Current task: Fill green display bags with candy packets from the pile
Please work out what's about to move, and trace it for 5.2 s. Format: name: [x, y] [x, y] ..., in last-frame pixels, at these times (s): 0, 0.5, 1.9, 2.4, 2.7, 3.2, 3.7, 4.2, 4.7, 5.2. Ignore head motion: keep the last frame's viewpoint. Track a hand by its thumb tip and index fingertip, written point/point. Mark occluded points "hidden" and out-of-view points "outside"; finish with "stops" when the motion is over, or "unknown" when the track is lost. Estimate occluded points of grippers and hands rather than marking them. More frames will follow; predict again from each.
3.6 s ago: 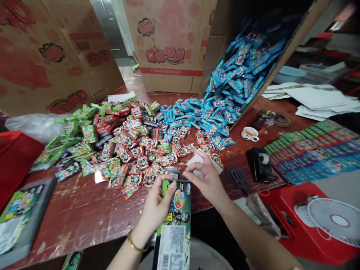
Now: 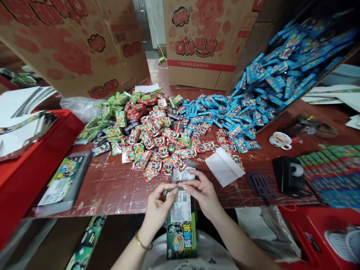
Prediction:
green display bag: [181, 224] [181, 225] hidden [336, 167] [336, 168] [319, 178] stops
white sticker sheet: [224, 167] [224, 167] [224, 167] [224, 167] [224, 167] [217, 177] [217, 202] [216, 185] [209, 191] [208, 187]
right hand: [184, 186]/[188, 172] [189, 193]/[191, 178] unknown

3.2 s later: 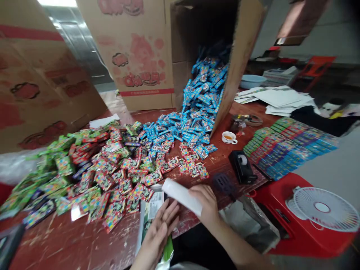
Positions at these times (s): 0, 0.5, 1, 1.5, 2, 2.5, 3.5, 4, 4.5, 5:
white sticker sheet: [182, 197] [178, 228] [174, 209] [168, 220] [165, 216] [167, 216] [194, 202] [194, 204] [187, 212] [187, 212]
dark purple slotted plastic stand: [223, 184] [223, 184] [223, 184] [223, 184] [223, 184] [223, 184] [223, 184] [215, 191] [197, 208] [189, 215]
left hand: [165, 217]/[172, 201] [171, 216]/[163, 198] [167, 210]/[171, 212] [155, 204]/[153, 217] [144, 201]/[139, 219] [148, 204]/[150, 207] [197, 226]/[199, 209] [196, 236]/[196, 211] [171, 233]/[173, 219] [154, 219]/[142, 200]
right hand: [193, 197]/[186, 193] [181, 220]/[179, 203] [176, 207]/[176, 189] [178, 195]/[183, 205] [181, 194]/[183, 202] [181, 195]/[185, 203] [208, 187]/[211, 180] [214, 196]/[217, 181] [194, 211]/[194, 199] [148, 203]/[148, 195]

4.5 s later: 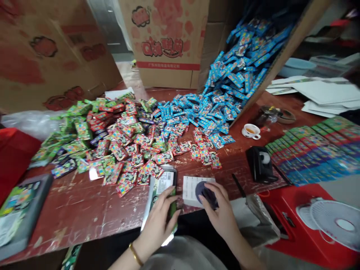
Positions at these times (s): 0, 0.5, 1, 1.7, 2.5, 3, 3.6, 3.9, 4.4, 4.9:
dark purple slotted plastic stand: [206, 194] [192, 200] stops
green display bag: [161, 195] [161, 195] [148, 215] [152, 223] [144, 205] [125, 192] [117, 213] [111, 213] [107, 227] [120, 218]
green candy packet: hidden hidden hidden hidden hidden hidden [155, 149] [158, 160] [158, 157] [165, 165]
left hand: [178, 211]/[181, 198] [162, 194]/[152, 175] [141, 195]/[145, 183] [142, 221]/[131, 221] [139, 178]/[141, 182] [121, 190]/[98, 181] [112, 196]/[116, 187] [103, 195]/[110, 189] [110, 196]/[120, 192] [120, 192]/[127, 189]
right hand: [203, 196]/[204, 185] [156, 179]/[158, 172] [144, 188]/[143, 190] [158, 187]/[161, 195] [141, 222]/[148, 217] [144, 194]/[140, 182] [156, 149]/[159, 146] [161, 171]/[161, 164] [162, 166]/[155, 150] [163, 167]/[161, 157]

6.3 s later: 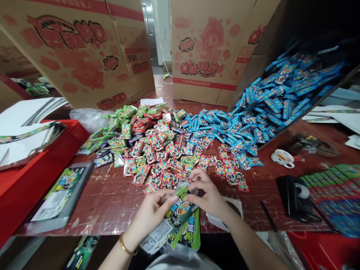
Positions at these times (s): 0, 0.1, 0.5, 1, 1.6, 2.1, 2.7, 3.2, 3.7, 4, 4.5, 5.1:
green display bag: [168, 223] [169, 223] [156, 210] [154, 207] [153, 207] [168, 215] [178, 222] [160, 217] [161, 214] [167, 216] [174, 221] [187, 208]
red candy packet: hidden hidden hidden hidden [203, 165] [202, 169] [200, 190] hidden hidden hidden hidden hidden
purple candy packet: hidden hidden [189, 147] [187, 157] hidden hidden hidden [194, 158] [195, 155] [186, 175] [198, 189] [205, 183]
left hand: [178, 199]/[181, 194] [176, 197]/[180, 193] [157, 189]/[161, 187] [153, 188]/[155, 185] [153, 191]/[153, 188] [172, 193]/[172, 189] [182, 196]/[185, 191] [163, 189]/[164, 186] [165, 187]/[166, 184] [171, 190]/[174, 186] [182, 197]/[183, 192] [189, 190]/[187, 188]
right hand: [186, 196]/[190, 193] [183, 198]/[186, 199] [187, 149]/[191, 143] [192, 162]/[188, 158] [202, 157]/[203, 152] [210, 164]/[212, 158] [196, 184]/[192, 180] [191, 157]/[197, 157] [194, 155]/[197, 155] [193, 171]/[192, 171] [196, 180]/[193, 185] [204, 182]/[204, 176]

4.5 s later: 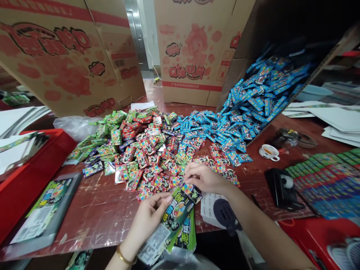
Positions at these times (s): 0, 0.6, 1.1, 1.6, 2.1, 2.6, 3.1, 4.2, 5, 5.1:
green display bag: [167, 224] [179, 210] [185, 219] [184, 200] [178, 199] [181, 221] [175, 238] [154, 262] [161, 264] [160, 268]
purple candy packet: [190, 190] [196, 183] hidden hidden hidden hidden hidden hidden hidden hidden
blue candy packet: hidden [244, 156] [244, 156] [238, 153] [236, 153] [192, 166] [173, 190] [137, 222] hidden hidden
left hand: [174, 200]/[176, 195] [180, 191]/[180, 189] [188, 197]/[189, 193] [184, 181]/[182, 182] [175, 182]/[173, 183] [179, 192]/[179, 196] [165, 211]/[168, 215] [144, 228]/[143, 221] [150, 215]/[151, 220] [148, 217]/[152, 224]
right hand: [188, 181]/[185, 186] [195, 182]/[194, 176] [198, 191]/[198, 187] [235, 154]/[234, 149] [228, 154]/[233, 152] [195, 168]/[195, 160] [180, 192]/[178, 182] [154, 217]/[153, 208] [157, 212]/[158, 211] [157, 213]/[160, 212]

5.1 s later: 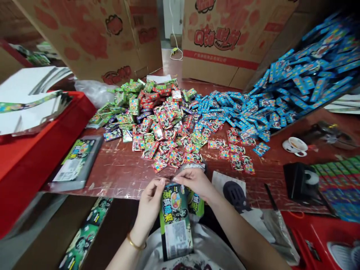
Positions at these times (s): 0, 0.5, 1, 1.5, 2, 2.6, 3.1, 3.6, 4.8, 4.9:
green display bag: [175, 221] [182, 208] [212, 214] [211, 213] [213, 209] [221, 199] [215, 173] [198, 209] [194, 222] [195, 222]
left hand: [165, 180]/[167, 187] [179, 173]/[177, 170] [223, 180]/[221, 182] [220, 179]/[219, 180] [219, 169]/[220, 175] [234, 174]/[226, 160] [195, 153]/[180, 137] [202, 193]/[192, 169] [192, 190]/[190, 186] [191, 190]/[190, 186]
right hand: [173, 179]/[174, 179] [202, 169]/[199, 169] [223, 171]/[223, 171] [223, 168]/[220, 155] [237, 168]/[235, 156] [230, 169]/[225, 151] [234, 185]/[237, 163] [221, 169]/[230, 152] [201, 188]/[211, 167] [201, 186]/[209, 165]

